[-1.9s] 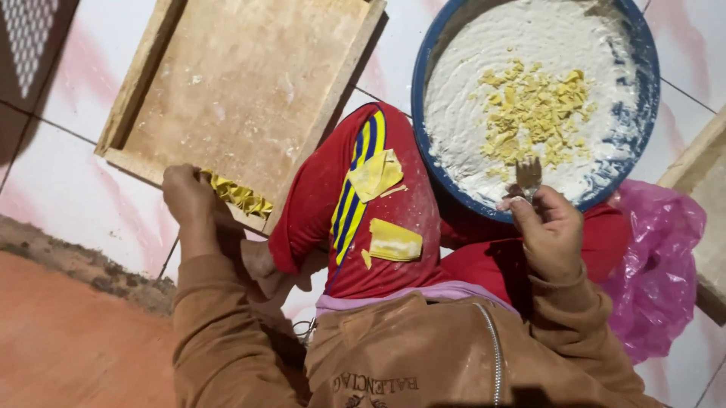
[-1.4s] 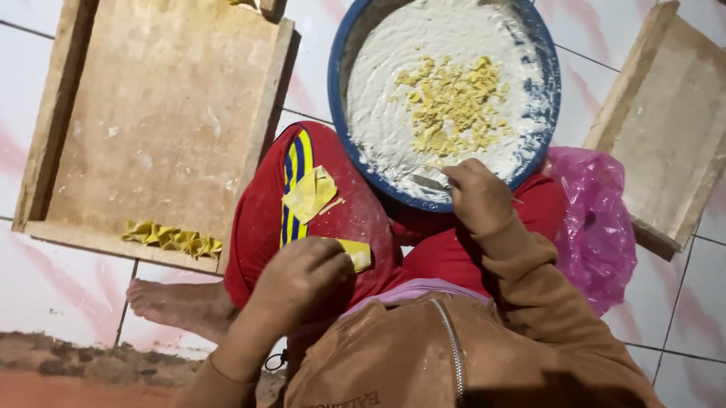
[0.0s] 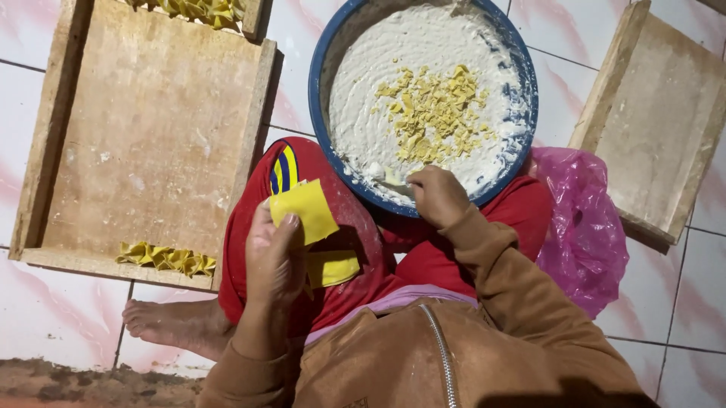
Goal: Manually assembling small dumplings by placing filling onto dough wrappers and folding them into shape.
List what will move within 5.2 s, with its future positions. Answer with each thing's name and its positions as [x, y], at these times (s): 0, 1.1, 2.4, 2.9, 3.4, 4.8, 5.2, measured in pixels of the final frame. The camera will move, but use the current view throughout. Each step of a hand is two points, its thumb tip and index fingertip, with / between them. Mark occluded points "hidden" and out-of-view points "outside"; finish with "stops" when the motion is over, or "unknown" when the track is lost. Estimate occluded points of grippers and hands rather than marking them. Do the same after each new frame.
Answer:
metal fork: [399, 181] [390, 197] [380, 201] [371, 199] [397, 190] [395, 195] [411, 194]
yellow dumpling wrapper: [304, 212] [361, 193] [359, 197] [354, 213] [361, 201] [385, 209] [306, 206]
left hand: [293, 214]/[285, 199] [335, 184]/[349, 175] [328, 191]/[350, 182] [353, 177]/[378, 208] [356, 205]/[365, 188] [375, 219]/[378, 197] [324, 211]/[312, 199]
right hand: [411, 188]/[404, 186] [417, 207]/[411, 202] [384, 199]/[382, 191] [367, 198]/[370, 190] [385, 191]/[383, 190] [383, 199]/[384, 198] [414, 197]/[400, 190]

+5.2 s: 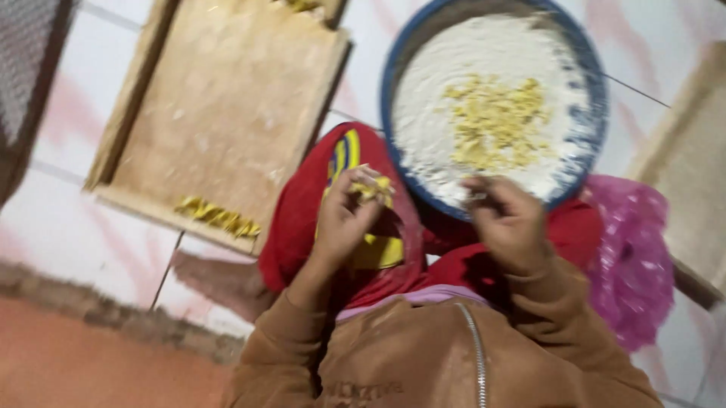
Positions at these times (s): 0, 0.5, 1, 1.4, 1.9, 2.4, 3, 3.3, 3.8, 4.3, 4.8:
metal fork: [474, 195] [520, 186] [496, 181] [495, 196] [494, 201] [488, 194] [471, 206] [480, 208] [498, 225] [500, 219] [507, 226]
yellow dumpling wrapper: [372, 188] [165, 197] [175, 200] [183, 201] stops
yellow dumpling wrapper: [379, 252] [379, 252] [379, 252] [391, 250] [387, 249] [375, 207] [452, 201] [445, 193] [489, 203] [471, 220] [487, 209]
left hand: [385, 197]/[377, 183] [156, 197]/[159, 199] [208, 186]/[199, 179] [371, 255]/[382, 251] [371, 250]/[371, 239] [336, 194]/[351, 191] [433, 185]/[446, 181] [423, 179]/[438, 173] [462, 195]/[471, 216] [466, 195]/[479, 205] [481, 215]/[479, 202]
right hand: [475, 199]/[464, 189] [507, 202]/[529, 227] [513, 203]/[509, 191] [519, 200]/[514, 204] [505, 203]/[501, 205] [508, 205]/[501, 198] [485, 217]/[488, 210] [506, 222]/[509, 218] [500, 207]/[495, 203] [493, 215]/[491, 214] [492, 216]/[490, 214]

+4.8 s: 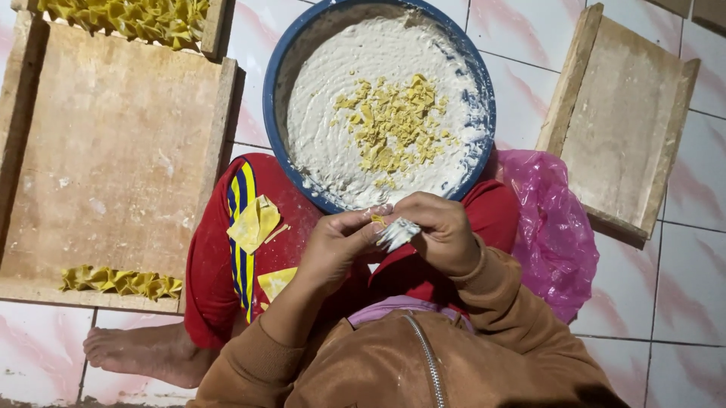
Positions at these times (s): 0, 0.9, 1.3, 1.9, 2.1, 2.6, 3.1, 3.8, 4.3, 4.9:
metal fork: [400, 232] [412, 195] [386, 206] [424, 181] [422, 184] [416, 187] [408, 193] [398, 203] [375, 204] [396, 204]
yellow dumpling wrapper: [378, 220] [386, 216] [381, 217] [129, 240] [43, 279] [62, 271] stops
yellow dumpling wrapper: [277, 283] [277, 283] [277, 283] [277, 283] [277, 283] [277, 283] [289, 284] [270, 266] [329, 207] [315, 195]
left hand: [383, 224]/[383, 209] [379, 224]/[378, 206] [378, 227]/[376, 207] [137, 243]/[126, 242] [39, 282]/[37, 283] [53, 279]/[56, 282] [266, 301]/[272, 294] [245, 262]/[254, 262] [309, 206]/[318, 191] [283, 189]/[300, 172]
right hand: [383, 227]/[384, 224] [377, 233]/[387, 208] [384, 210]/[382, 207] [413, 201]/[411, 207] [414, 201]/[410, 199] [409, 203]/[408, 200] [425, 200]/[417, 192] [403, 203]/[399, 203] [396, 216]/[387, 206] [409, 212]/[401, 205]

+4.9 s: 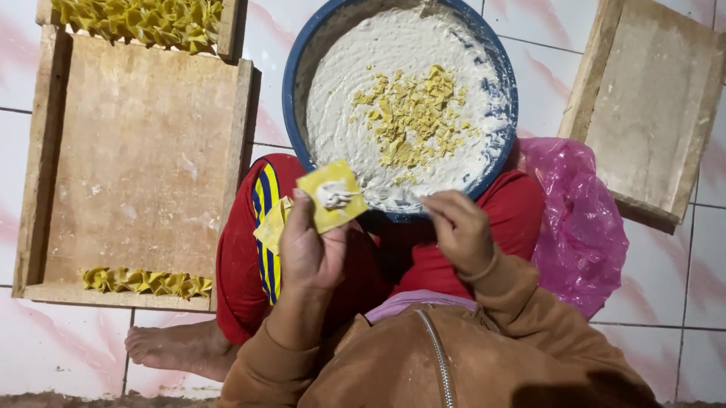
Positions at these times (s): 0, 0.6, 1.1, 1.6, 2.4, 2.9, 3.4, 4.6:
metal fork: [413, 201] [406, 199] [372, 205] [396, 212] [388, 230] [412, 213] [431, 192] [392, 197]
yellow dumpling wrapper: [332, 195] [322, 194] [349, 202] [364, 201] [379, 214] [384, 216] [391, 213] [388, 211]
left hand: [302, 191]/[317, 173] [294, 191]/[308, 175] [327, 192]/[343, 175] [340, 200]/[357, 188] [365, 207]/[385, 194] [386, 214]/[391, 196] [382, 216]/[386, 205] [379, 216]/[377, 195]
right hand: [427, 208]/[418, 202] [415, 199]/[412, 202] [397, 215]/[389, 207] [397, 211]/[395, 201] [393, 209]/[385, 210] [403, 212]/[401, 209] [419, 204]/[415, 198] [398, 211]/[395, 199]

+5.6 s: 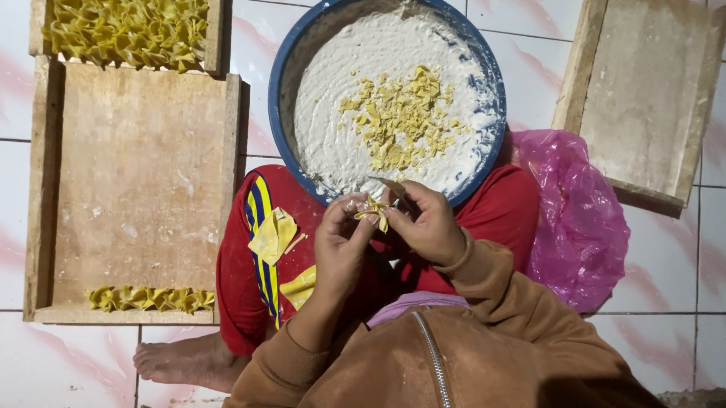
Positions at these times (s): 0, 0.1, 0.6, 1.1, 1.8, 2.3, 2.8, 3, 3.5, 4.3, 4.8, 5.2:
metal fork: [396, 192] [397, 187] [404, 181] [432, 168] [407, 171] [411, 181] [434, 188] [425, 183] [411, 195] [380, 202] [387, 198] [394, 201]
yellow dumpling wrapper: [373, 212] [376, 213] [386, 220] [135, 264] [94, 288] [81, 297] stops
yellow dumpling wrapper: [298, 287] [298, 287] [298, 287] [298, 287] [298, 287] [298, 287] [320, 276] [313, 285] [293, 252] [368, 202] [363, 195] [363, 195]
left hand: [374, 215]/[365, 211] [376, 217]/[367, 210] [387, 230]/[386, 219] [138, 262]/[135, 268] [91, 290]/[93, 292] [139, 270]/[149, 275] [319, 297]/[318, 285] [295, 294]/[302, 289] [258, 246]/[268, 245] [344, 191]/[357, 185] [334, 193]/[343, 184] [333, 187]/[347, 177]
right hand: [383, 208]/[380, 204] [385, 209]/[383, 205] [394, 201]/[389, 192] [421, 195]/[418, 187] [400, 197]/[396, 189] [429, 194]/[421, 184] [458, 190]/[447, 188] [449, 188]/[451, 193] [420, 195]/[416, 199] [405, 210]/[399, 203] [424, 210]/[415, 202] [421, 214]/[413, 209]

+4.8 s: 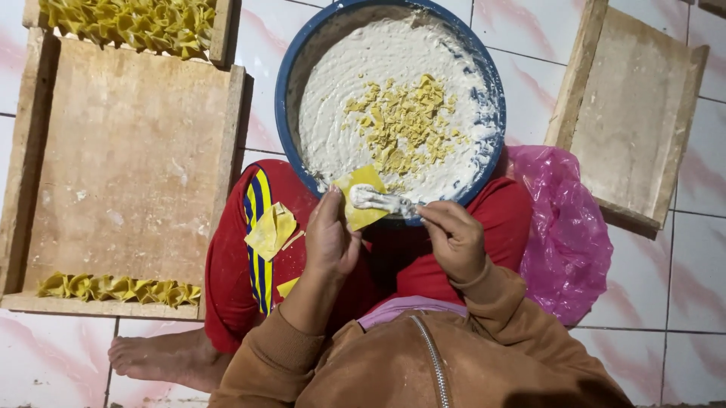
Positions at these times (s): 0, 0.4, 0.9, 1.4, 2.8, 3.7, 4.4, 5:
metal fork: [388, 202] [394, 205] [417, 201] [389, 219] [437, 191] [391, 191] [417, 174] [381, 171]
yellow dumpling wrapper: [363, 197] [365, 197] [366, 195] [390, 207] [398, 216] [395, 206] [265, 198] [27, 286]
left hand: [333, 194]/[342, 185] [335, 187]/[349, 178] [336, 186]/[349, 178] [370, 196]/[391, 212] [394, 212]/[396, 201] [387, 218]/[390, 197] [268, 203]/[257, 200] [19, 297]/[13, 297]
right hand: [424, 216]/[416, 208] [421, 219]/[412, 214] [444, 212]/[433, 206] [408, 208]/[401, 207] [424, 203]/[418, 201] [400, 205]/[401, 203] [409, 188]/[406, 189] [375, 189]/[373, 184]

